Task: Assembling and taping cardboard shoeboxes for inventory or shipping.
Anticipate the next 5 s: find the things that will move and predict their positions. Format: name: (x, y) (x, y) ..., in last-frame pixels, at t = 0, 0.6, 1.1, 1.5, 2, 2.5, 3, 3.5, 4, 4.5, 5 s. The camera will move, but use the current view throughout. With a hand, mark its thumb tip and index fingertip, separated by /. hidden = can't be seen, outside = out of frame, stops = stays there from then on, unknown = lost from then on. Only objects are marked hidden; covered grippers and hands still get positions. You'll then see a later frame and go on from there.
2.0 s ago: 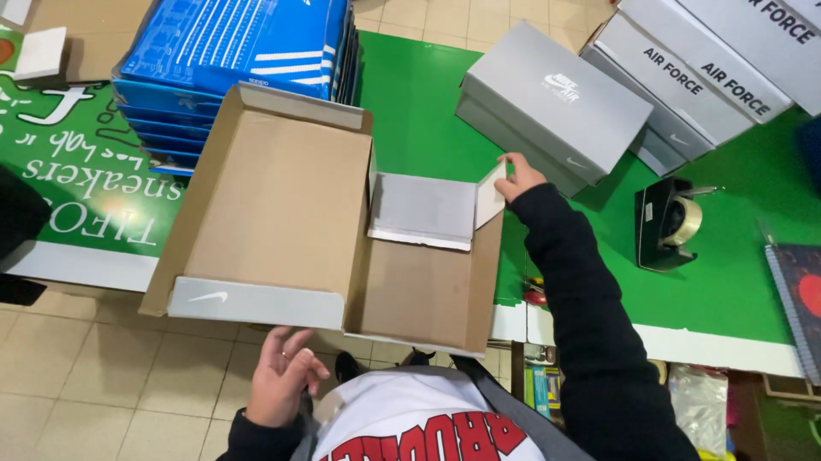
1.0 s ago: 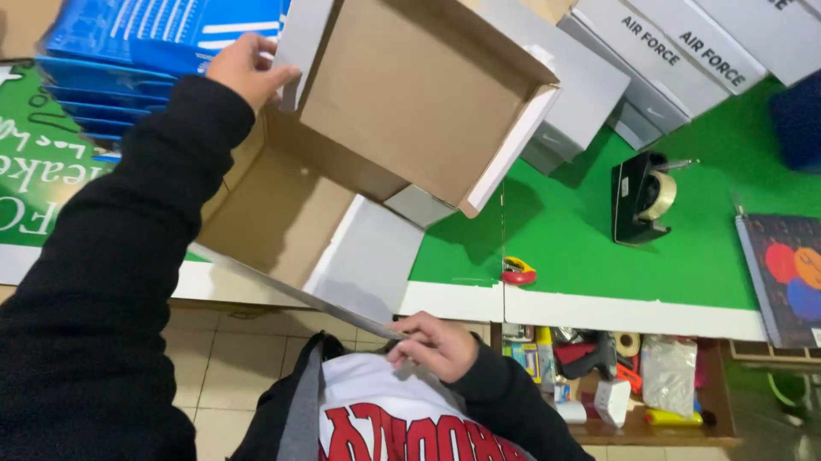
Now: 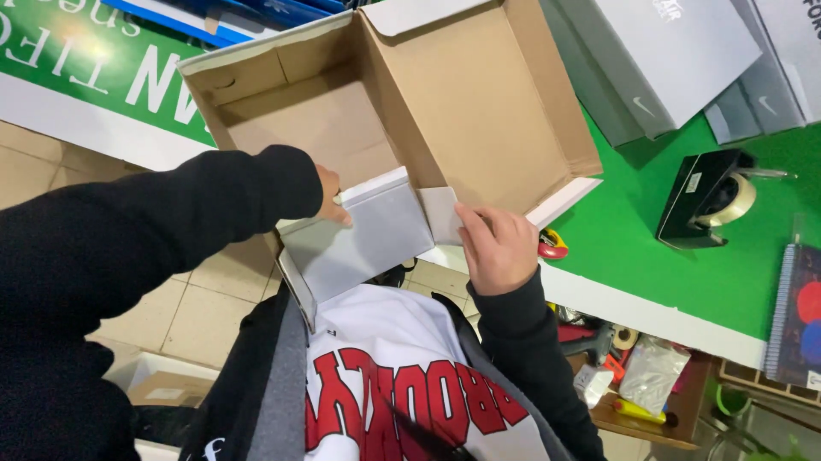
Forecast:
grey Nike cardboard shoebox with hinged lid: (391, 141) (449, 144) (452, 150) (452, 154) (450, 154) (456, 156) (457, 138) (468, 147) (471, 142) stops
left hand: (346, 226)/(321, 198) (370, 331)/(390, 307) (323, 249)/(307, 203) (331, 244)/(323, 217) (347, 257)/(350, 251) (344, 265)/(350, 262) (337, 269)/(356, 261) (375, 270)/(355, 270) (378, 276)/(355, 268) (379, 292)/(400, 262) (376, 281)/(403, 254)
right hand: (464, 232)/(459, 207) (457, 232)/(454, 206) (426, 268)/(408, 255) (421, 264)/(405, 251) (428, 261)/(407, 251) (417, 269)/(403, 254) (423, 290)/(401, 265) (416, 280)/(416, 271) (422, 281)/(416, 269) (429, 285)/(420, 260) (439, 281)/(427, 249)

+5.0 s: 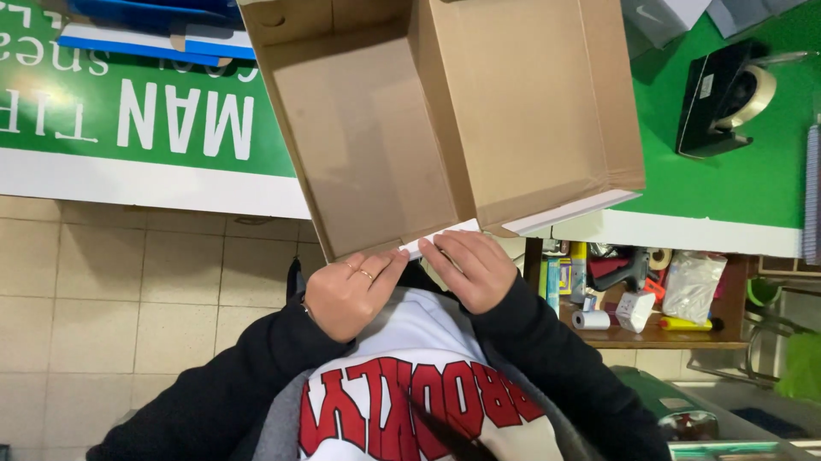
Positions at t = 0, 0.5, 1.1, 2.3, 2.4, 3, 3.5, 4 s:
grey Nike cardboard shoebox with hinged lid: (443, 115) (439, 143) (436, 154) (443, 150) (437, 146) (439, 147) (436, 156) (432, 154)
small red and yellow stapler: hidden hidden (556, 189) (556, 189) (556, 189) (574, 185) (579, 232) (454, 227)
left hand: (382, 281)/(402, 249) (344, 266)/(352, 251) (340, 270)/(326, 259) (416, 240)/(422, 227) (413, 241)/(425, 223) (421, 244)/(424, 234) (410, 250)/(418, 234) (412, 246)/(414, 235)
right hand: (445, 267)/(425, 239) (443, 244)/(423, 230) (445, 241)/(421, 231) (446, 252)/(448, 237) (469, 257)/(482, 255) (564, 191)/(581, 166) (548, 246)/(569, 199) (457, 251)/(451, 206)

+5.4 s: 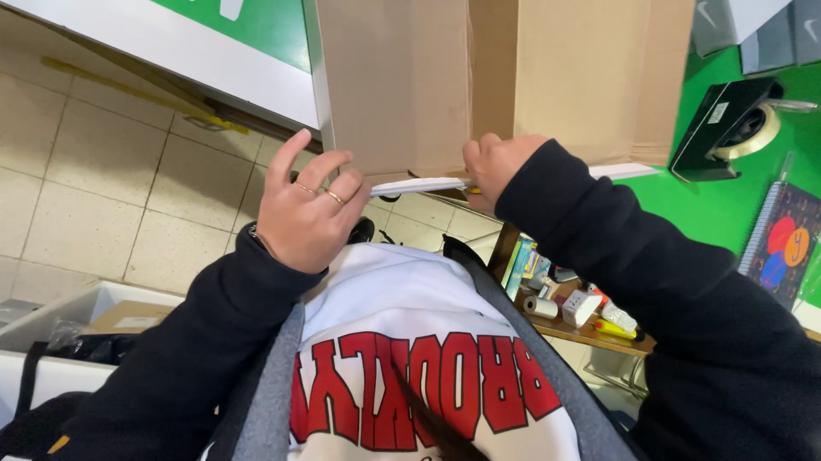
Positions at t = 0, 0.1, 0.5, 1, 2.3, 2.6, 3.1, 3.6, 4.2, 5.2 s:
grey Nike cardboard shoebox with hinged lid: (494, 87) (499, 86) (501, 84) (501, 73) (513, 74) (516, 75) (526, 78) (507, 71) (510, 73) (520, 69)
small red and yellow stapler: (472, 188) (457, 189) (428, 187) (424, 190) (384, 193) (378, 200) (385, 205) (491, 168) (428, 206) (404, 201)
left hand: (359, 197)/(365, 189) (358, 199)/(367, 189) (357, 201)/(367, 189) (362, 200)/(372, 189) (359, 201)/(367, 190) (361, 202)/(367, 189) (363, 206)/(368, 195) (374, 194)/(378, 189) (395, 193)/(394, 189) (396, 192)/(393, 187)
right hand: (472, 197)/(484, 166) (458, 200)/(467, 166) (426, 203)/(439, 167) (423, 197)/(435, 169) (383, 215)/(390, 169) (380, 199)/(392, 174) (386, 204)/(398, 178) (461, 209)/(484, 150) (407, 234)/(418, 170) (408, 187)/(421, 181)

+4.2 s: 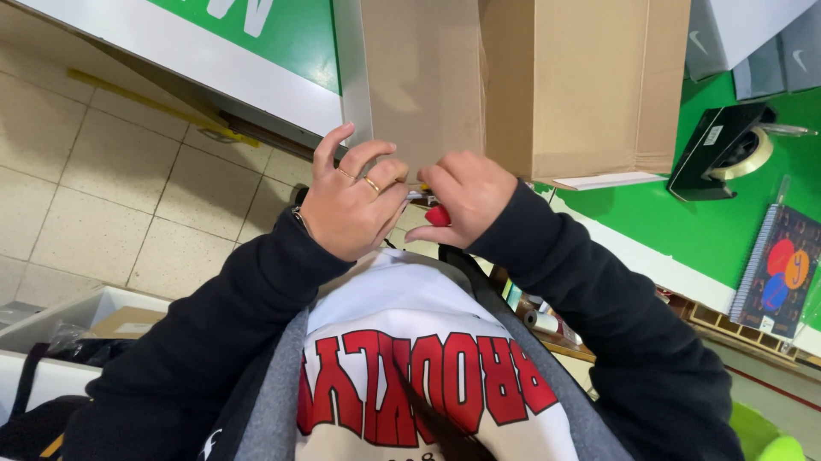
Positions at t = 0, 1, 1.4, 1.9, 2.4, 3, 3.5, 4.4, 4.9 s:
grey Nike cardboard shoebox with hinged lid: (511, 90) (518, 84) (520, 101) (512, 109) (518, 106) (518, 105) (524, 106) (478, 60) (438, 60)
small red and yellow stapler: (435, 209) (409, 204) (485, 202) (499, 181) (493, 181) (488, 184) (487, 183) (537, 292) (566, 303)
left hand: (401, 198)/(400, 194) (402, 198)/(399, 193) (397, 194)/(398, 190) (425, 176)/(431, 168) (433, 173)/(433, 168) (439, 175)/(437, 169) (445, 174)/(442, 170) (484, 175)/(481, 168) (442, 194)/(459, 179)
right hand: (411, 238)/(423, 177) (412, 194)/(425, 188) (462, 220)/(491, 183) (482, 205)/(506, 164) (474, 200)/(500, 163) (469, 188)/(500, 168) (476, 179)/(499, 169) (526, 302)/(516, 277) (554, 296)/(578, 294)

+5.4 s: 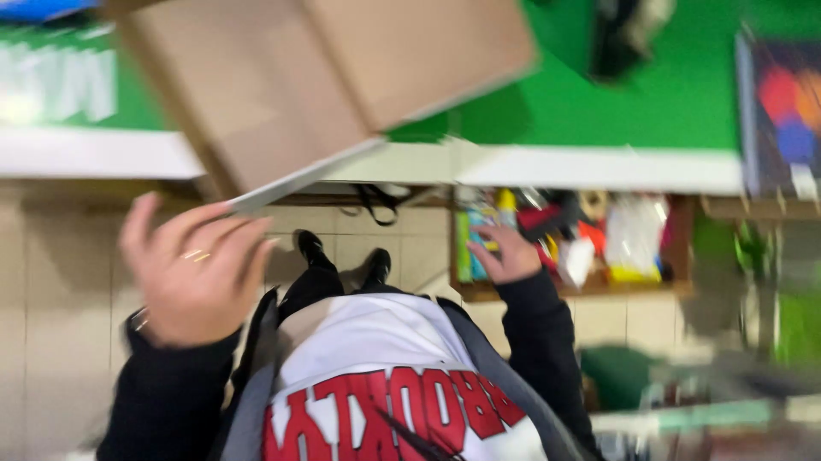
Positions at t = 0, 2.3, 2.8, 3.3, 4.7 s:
grey Nike cardboard shoebox with hinged lid: (314, 83) (314, 83) (314, 83) (314, 83) (409, 114)
left hand: (267, 240)/(260, 226) outside outside (86, 280)/(82, 266) outside
right hand: (471, 247)/(476, 229) outside unknown

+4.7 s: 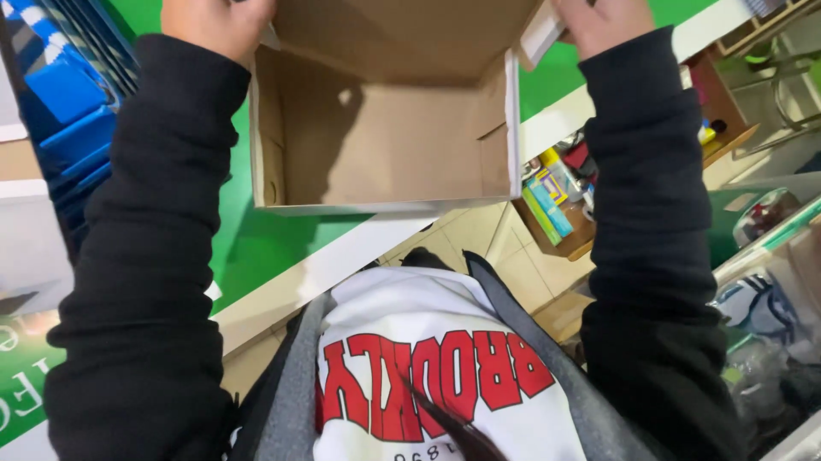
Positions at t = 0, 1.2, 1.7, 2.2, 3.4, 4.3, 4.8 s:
grey Nike cardboard shoebox with hinged lid: (391, 96) (314, 106) (384, 102) (364, 120) (380, 58) (329, 12) (304, 36)
black tape dispenser with tape roll: outside outside outside hidden (563, 46) (555, 38) (562, 61)
left hand: outside (378, 211)/(262, 196) (433, 283)/(406, 105) (327, 231)/(300, 174) (458, 246)/(413, 102) (444, 217)/(407, 116) (447, 250)/(417, 142)
right hand: outside/(559, 7) (249, 20)/outside (446, 206)/(430, 185) (423, 238)/(425, 143) (543, 98)/(552, 90) (562, 109)/(553, 103) (590, 110)/(587, 109)

